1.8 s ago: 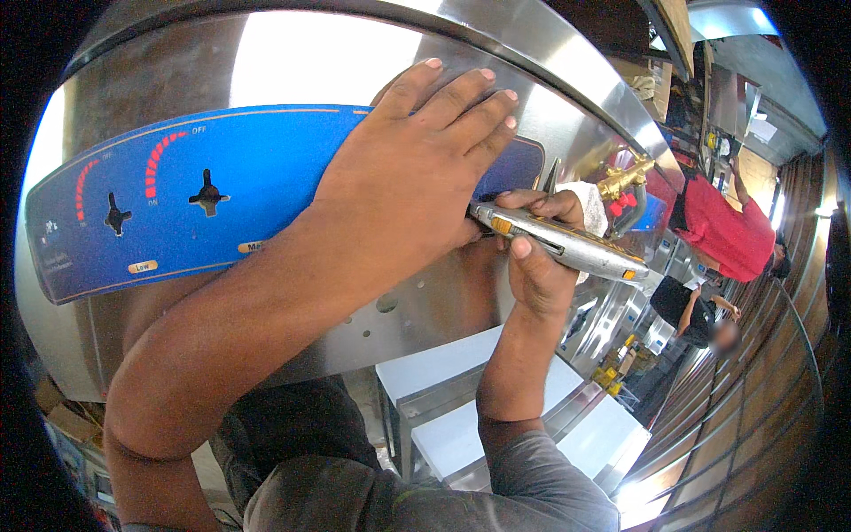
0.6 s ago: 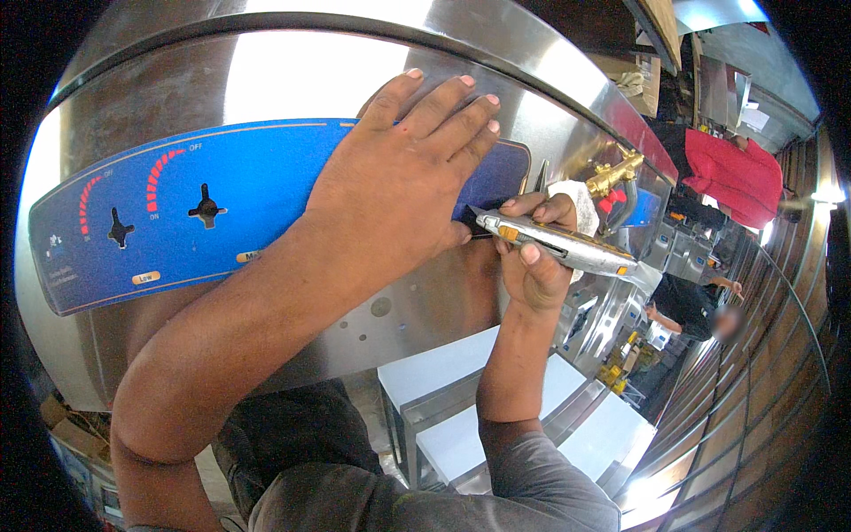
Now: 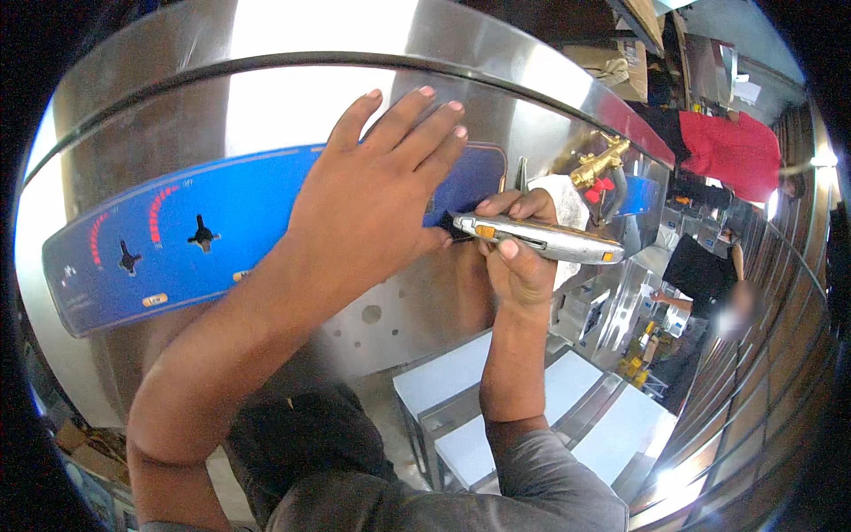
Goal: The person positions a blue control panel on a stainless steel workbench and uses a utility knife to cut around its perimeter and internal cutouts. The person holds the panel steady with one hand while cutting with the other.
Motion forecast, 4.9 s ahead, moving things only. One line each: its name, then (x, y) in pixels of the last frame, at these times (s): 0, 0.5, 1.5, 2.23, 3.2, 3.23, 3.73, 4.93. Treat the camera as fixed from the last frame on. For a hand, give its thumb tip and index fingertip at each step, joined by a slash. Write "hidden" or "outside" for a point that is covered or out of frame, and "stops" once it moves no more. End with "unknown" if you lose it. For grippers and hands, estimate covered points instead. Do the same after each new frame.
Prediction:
silver and yellow utility knife: (539, 238) (530, 253) (545, 196) (541, 202) (541, 205) (542, 201) (543, 198) (541, 187)
left hand: (437, 235)/(458, 135) (423, 231)/(450, 134) (425, 235)/(458, 133) (427, 235)/(458, 132) (427, 237)/(457, 134) (427, 236)/(457, 133) (429, 236)/(459, 131) (419, 212)/(423, 144)
right hand: (509, 246)/(520, 207) (479, 220)/(510, 197) (497, 199)/(498, 167) (498, 209)/(501, 171) (494, 205)/(500, 173) (496, 205)/(501, 173) (501, 208)/(509, 174) (499, 175)/(492, 145)

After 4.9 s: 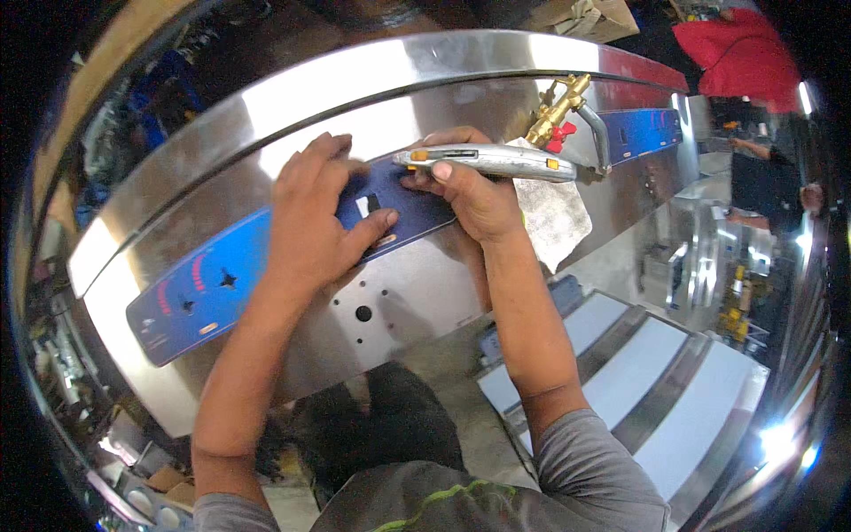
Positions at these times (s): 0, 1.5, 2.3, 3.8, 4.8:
silver and yellow utility knife: (487, 161) (460, 172) (438, 177) (440, 172) (469, 231)
left hand: (386, 222)/(366, 168) (383, 223)/(360, 223) (368, 213)/(342, 211) (367, 217)/(352, 218) unknown
right hand: (433, 167)/(429, 143) (403, 177)/(394, 167) (382, 183)/(381, 174) (386, 181)/(384, 157) (410, 213)/(433, 183)

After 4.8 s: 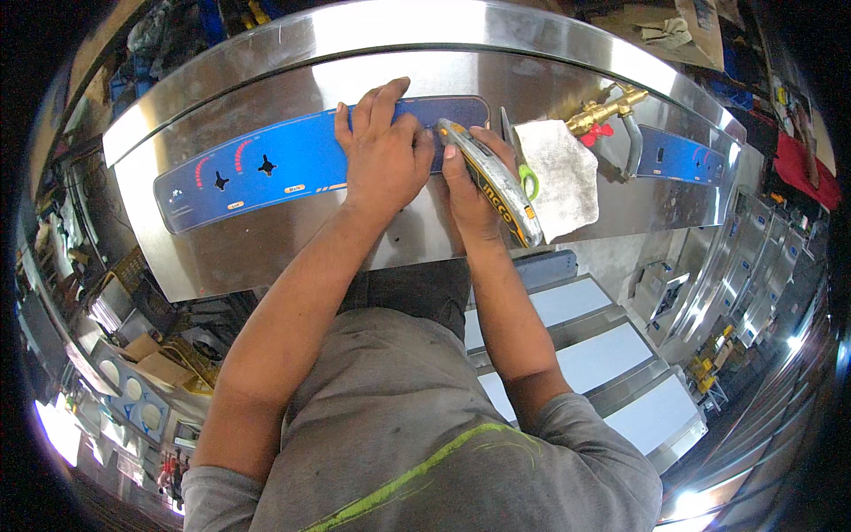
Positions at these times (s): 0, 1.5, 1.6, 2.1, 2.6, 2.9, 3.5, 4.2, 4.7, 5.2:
silver and yellow utility knife: (491, 182) (459, 205) (459, 206) (459, 210) (457, 217) (458, 217) (461, 217) (476, 209) (508, 169) (515, 114)
right hand: (446, 150)/(473, 132) (431, 180)/(458, 157) (432, 179)/(458, 158) (429, 180)/(459, 160) (429, 187)/(458, 167) (432, 188)/(459, 170) (427, 187)/(461, 169) (439, 182)/(472, 163) (465, 159)/(478, 124) (473, 108)/(473, 103)

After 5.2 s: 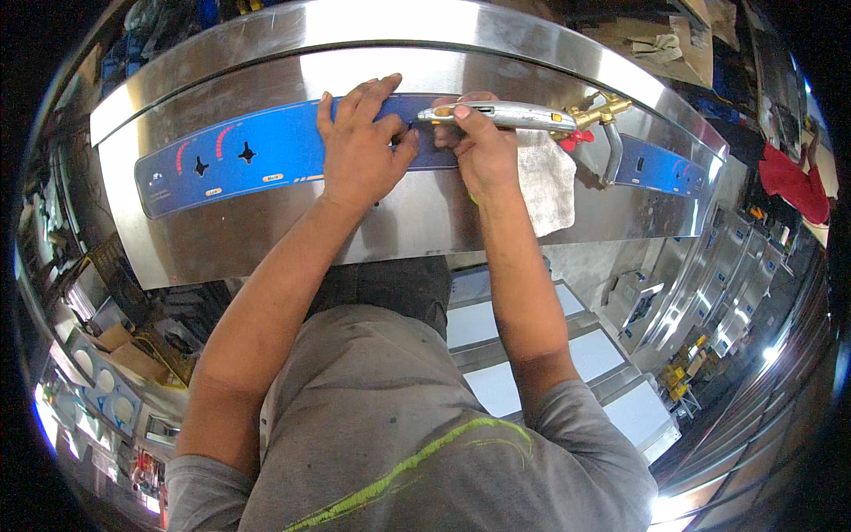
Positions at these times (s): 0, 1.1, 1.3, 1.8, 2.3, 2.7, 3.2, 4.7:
silver and yellow utility knife: (497, 116) (491, 107) (491, 105) (494, 103) (493, 104) (494, 103) (493, 119) (486, 97)
right hand: (456, 107)/(457, 102) (440, 106)/(440, 104) (438, 104)/(436, 103) (450, 95)/(442, 99) (446, 96)/(442, 99) (450, 92)/(442, 100) (447, 122)/(464, 102) (435, 125)/(454, 88)

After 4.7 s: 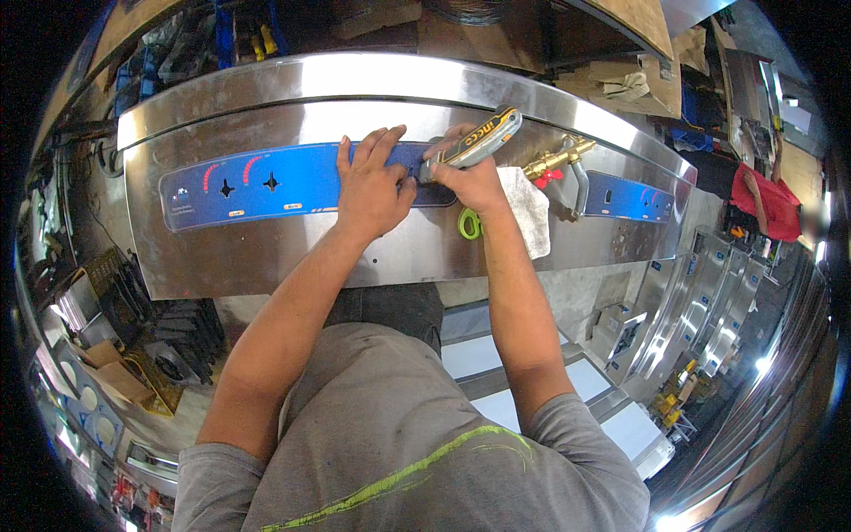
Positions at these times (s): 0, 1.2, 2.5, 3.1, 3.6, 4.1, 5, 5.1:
silver and yellow utility knife: (472, 145) (475, 146) (469, 143) (466, 136) (464, 138) (479, 198) (455, 224) (452, 224)
right hand: (430, 169)/(446, 137) (430, 169)/(447, 144) (425, 168)/(438, 142) (431, 160)/(438, 141) (428, 162)/(437, 144) (436, 181)/(464, 179) (420, 202)/(445, 187) (419, 200)/(444, 186)

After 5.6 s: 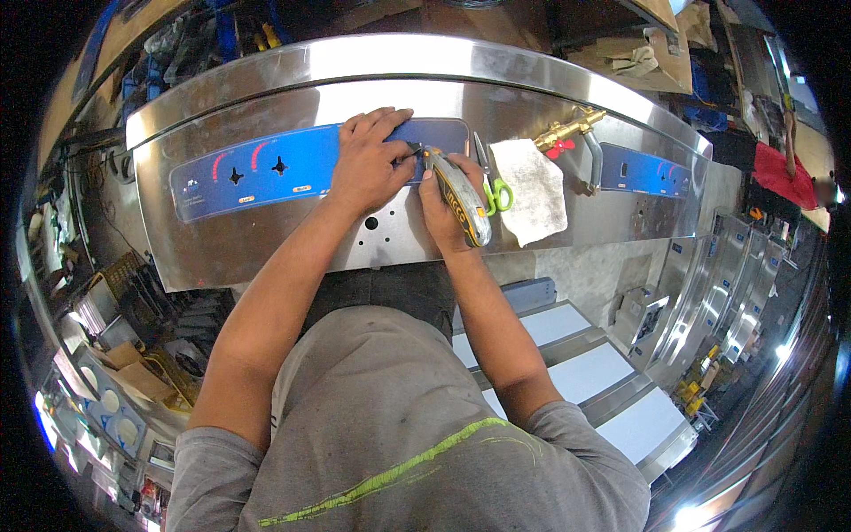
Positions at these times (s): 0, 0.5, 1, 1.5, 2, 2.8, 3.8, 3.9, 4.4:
silver and yellow utility knife: (459, 196) (456, 196) (458, 198) (457, 202) (459, 202) (460, 199) (493, 173) (494, 171) (487, 165)
right hand: (428, 174)/(446, 159) (425, 172)/(449, 160) (427, 172)/(453, 163) (425, 178)/(451, 167) (426, 176)/(453, 166) (428, 174)/(454, 167) (457, 174)/(473, 146) (459, 177)/(469, 147) (451, 180)/(451, 153)

